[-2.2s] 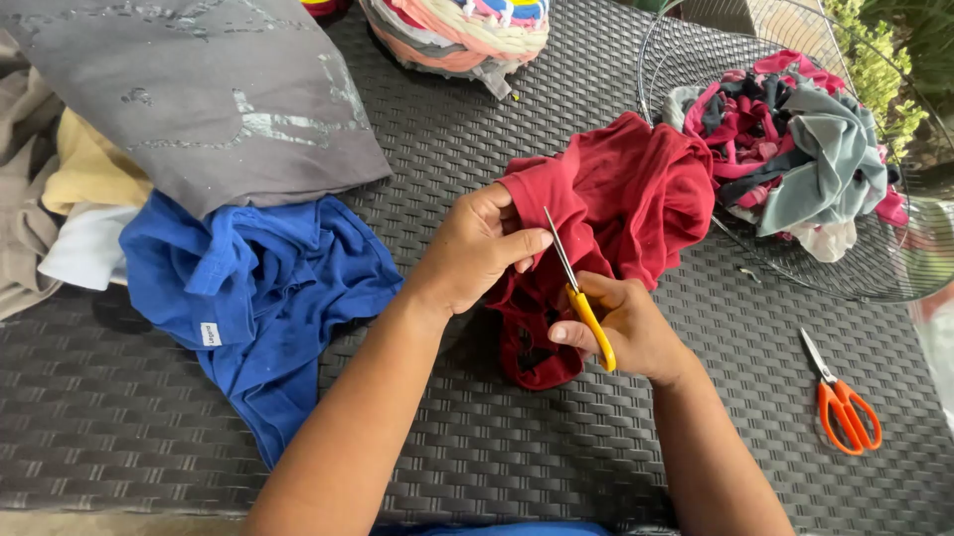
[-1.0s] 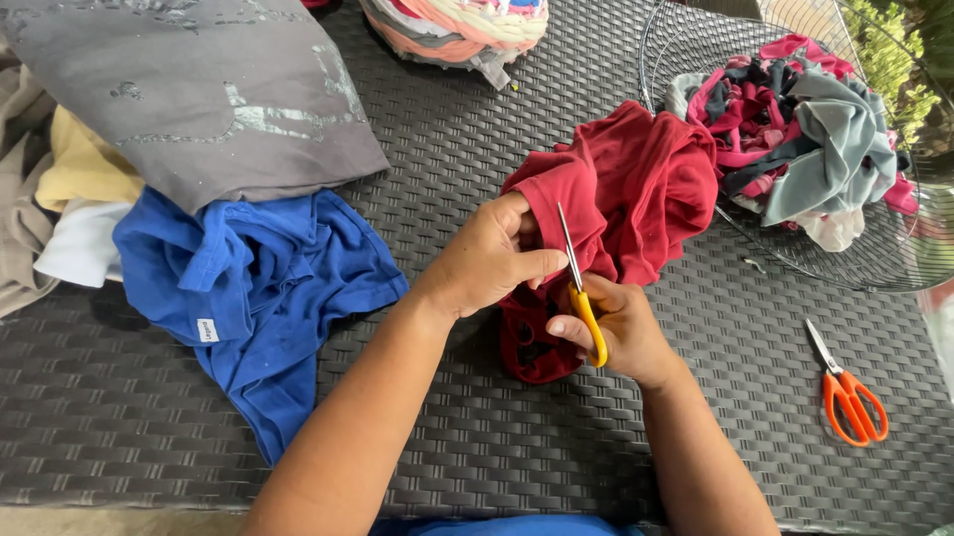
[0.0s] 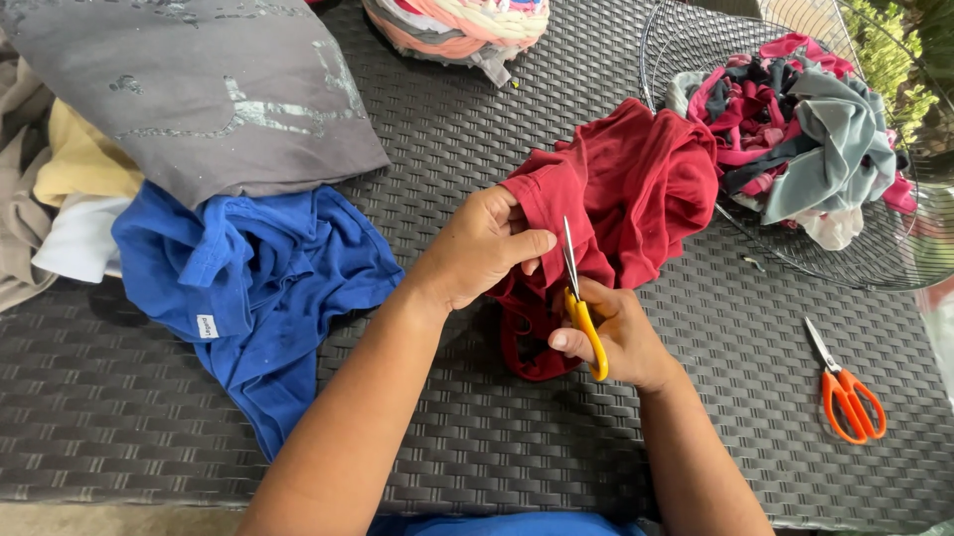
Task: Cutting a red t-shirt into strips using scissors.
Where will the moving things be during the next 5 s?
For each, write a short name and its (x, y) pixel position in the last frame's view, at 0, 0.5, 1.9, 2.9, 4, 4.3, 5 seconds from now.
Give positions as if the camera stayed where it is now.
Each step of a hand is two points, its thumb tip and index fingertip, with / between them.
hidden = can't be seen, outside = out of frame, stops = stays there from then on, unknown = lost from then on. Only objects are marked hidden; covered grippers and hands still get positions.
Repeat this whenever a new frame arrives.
yellow-handled scissors: (575, 299) (574, 298) (578, 291) (611, 265) (602, 268) (612, 252) (632, 250)
left hand: (555, 245)/(559, 229) (550, 248)/(555, 231) (562, 289)/(571, 268) (535, 226)/(549, 219) (530, 278)/(541, 263) (554, 259)/(558, 253) (588, 273)/(591, 259)
right hand: (546, 340)/(564, 328) (548, 336)/(572, 334) (548, 325)/(565, 322) (587, 290)/(578, 261) (577, 297)/(575, 287) (560, 282)/(579, 255) (583, 278)/(593, 248)

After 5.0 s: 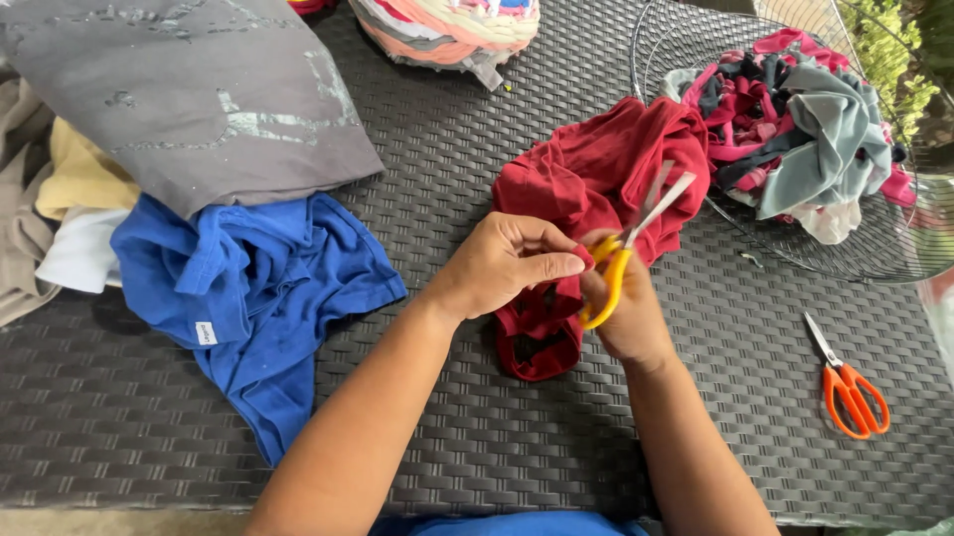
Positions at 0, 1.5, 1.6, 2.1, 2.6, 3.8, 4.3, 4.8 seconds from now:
yellow-handled scissors: (623, 247) (654, 265) (659, 266) (675, 252) (672, 253) (581, 282) stops
left hand: (578, 270)/(581, 257) (576, 282)/(585, 251) (567, 280)/(579, 255) (582, 277)/(584, 266) (576, 287)/(582, 253) (557, 238)/(545, 202) (546, 240)/(525, 196) (545, 252)/(527, 207)
right hand: (575, 276)/(585, 246) (586, 286)/(604, 254) (591, 285)/(609, 254) (599, 265)/(625, 239) (595, 263)/(623, 231) (535, 318)/(564, 247) (548, 316)/(572, 290) (548, 323)/(584, 308)

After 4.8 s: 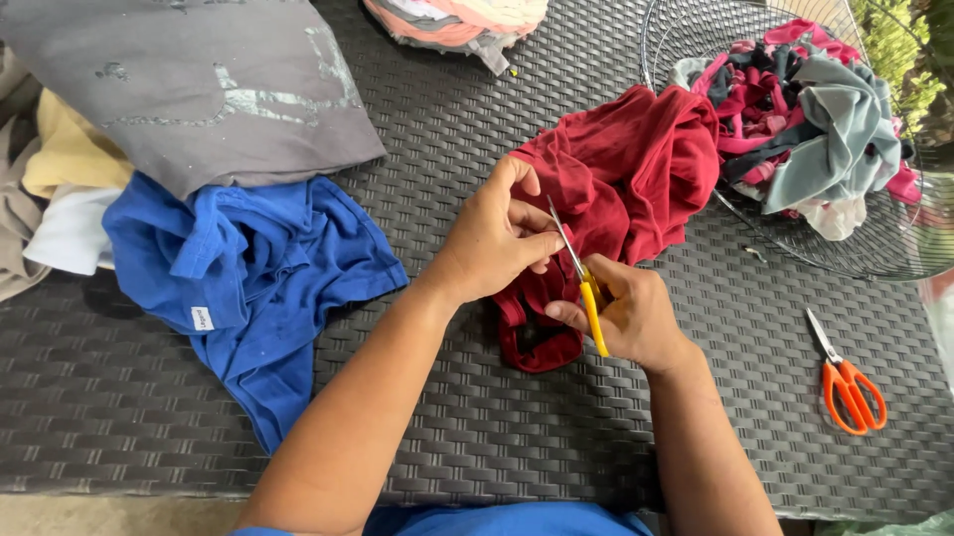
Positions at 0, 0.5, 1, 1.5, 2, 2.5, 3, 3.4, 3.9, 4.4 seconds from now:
red t-shirt: (604, 189) (603, 189) (601, 188) (598, 192) (592, 193) (591, 189) (582, 189) (578, 186) stops
yellow-handled scissors: (583, 280) (581, 285) (579, 285) (586, 256) (583, 256) (676, 240) (708, 242) (691, 261) (714, 245) (689, 257)
left hand: (553, 242)/(535, 196) (546, 248)/(538, 199) (545, 256)/(539, 205) (494, 189)/(492, 143) (456, 152)/(450, 145) (488, 175)/(495, 181) (415, 149)/(423, 144) (582, 268)/(609, 237) (579, 232)/(577, 225) (597, 243)/(603, 236)
right hand: (552, 315)/(590, 300) (551, 324)/(590, 307) (550, 324)/(586, 305) (550, 282)/(573, 253) (562, 289)/(572, 252) (614, 277)/(627, 243) (639, 251)/(651, 239) (614, 290)/(630, 276) (631, 240)/(673, 211) (602, 246)/(640, 222)

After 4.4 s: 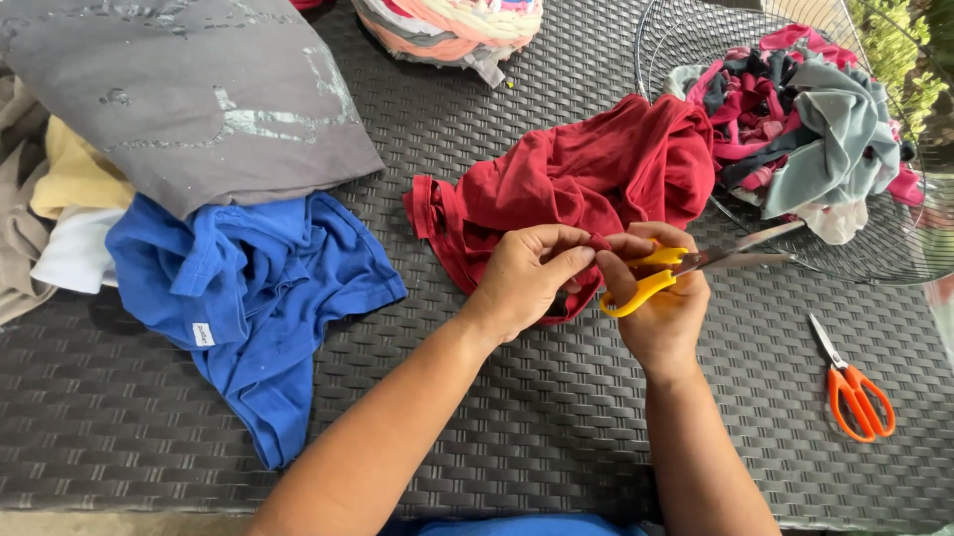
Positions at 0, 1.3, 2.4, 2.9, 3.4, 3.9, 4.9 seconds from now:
yellow-handled scissors: (684, 265) (680, 264) (595, 288) (593, 288) (582, 284) stops
left hand: (593, 252)/(599, 245) (601, 273)/(601, 259) (575, 246)/(578, 238) (573, 254)/(577, 243) (555, 250)/(557, 235) (549, 262)/(554, 251) (557, 258)/(564, 249)
right hand: (598, 255)/(635, 230) (605, 261)/(634, 234) (561, 332)/(578, 260) (550, 331)/(576, 255) (556, 318)/(571, 293) (550, 327)/(579, 312) (551, 330)/(580, 308)

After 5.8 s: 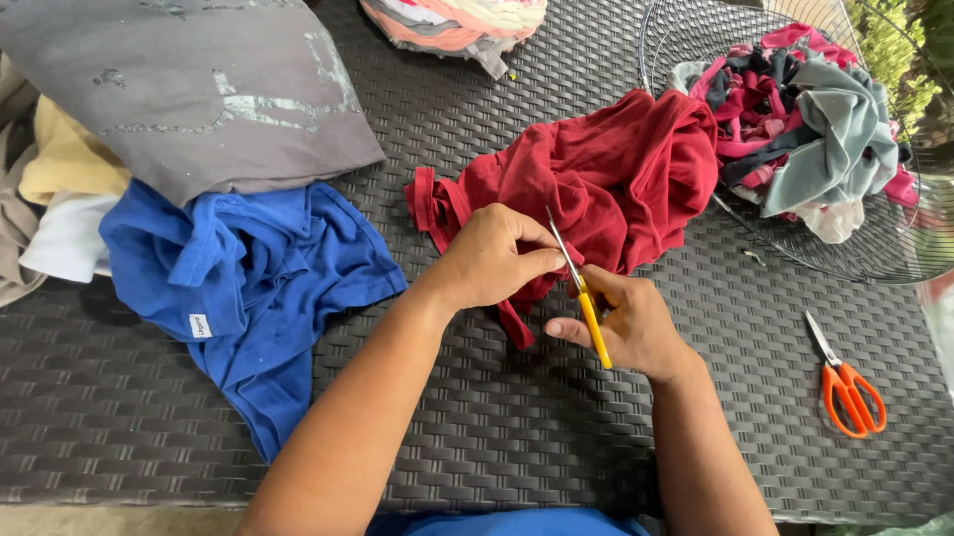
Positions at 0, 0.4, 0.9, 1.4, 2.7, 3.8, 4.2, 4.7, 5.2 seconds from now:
yellow-handled scissors: (581, 289) (602, 278) (671, 248) (669, 251) (691, 262) (703, 261) (688, 261) (590, 269) (588, 271)
left hand: (558, 265)/(566, 258) (552, 250)/(562, 242) (589, 252)/(587, 234) (584, 242)/(587, 233) (593, 247)/(595, 238) (603, 257)/(600, 253) (601, 253)/(600, 243) (600, 225)/(594, 220) (598, 226)/(596, 225)
right hand: (553, 331)/(578, 305) (562, 311)/(572, 279) (607, 266)/(630, 239) (599, 260)/(630, 237) (612, 258)/(653, 227) (617, 265)/(660, 222) (606, 272)/(640, 223) (542, 298)/(559, 272) (540, 297)/(561, 279)

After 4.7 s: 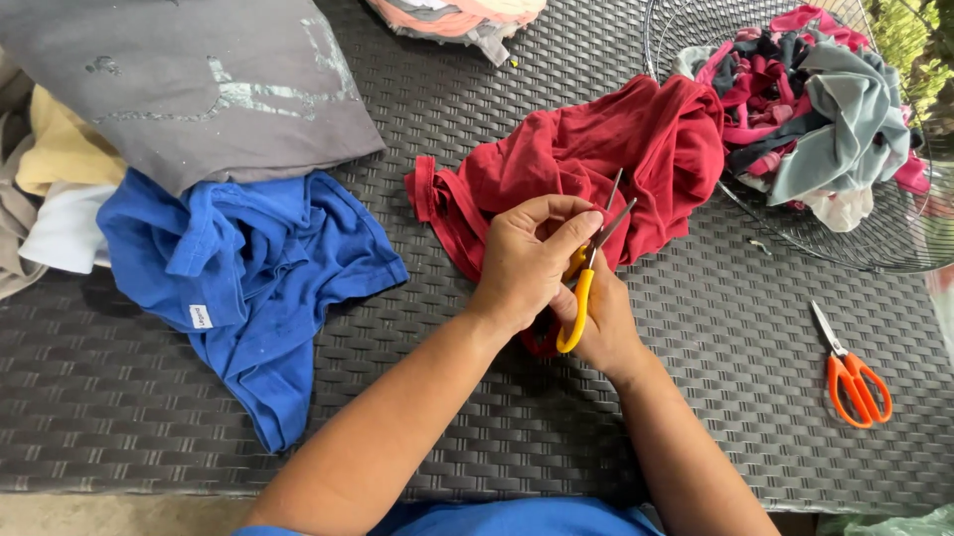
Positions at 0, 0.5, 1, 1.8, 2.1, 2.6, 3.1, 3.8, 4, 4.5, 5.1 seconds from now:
yellow-handled scissors: (590, 259) (588, 261) (582, 267) (590, 258) (604, 270) (606, 274) (599, 275) (595, 270) (593, 272) (598, 283) (619, 296)
left hand: (600, 215)/(595, 210) (598, 215)/(597, 215) (587, 217)/(594, 218) (578, 222)/(588, 223) (588, 231)/(589, 224) (594, 234)/(593, 226) (595, 235)/(593, 231) (593, 238)/(594, 233) (590, 237)/(588, 232) (575, 245)/(573, 238) (586, 257)/(593, 247)
right hand: (542, 289)/(559, 262) (540, 288)/(561, 270) (530, 296)/(559, 280) (548, 276)/(601, 271) (620, 317)/(561, 300) (639, 328)/(556, 294) (561, 329)/(562, 304) (540, 303)/(568, 292) (540, 302)/(567, 290) (566, 319)/(588, 303) (590, 341)/(600, 318)

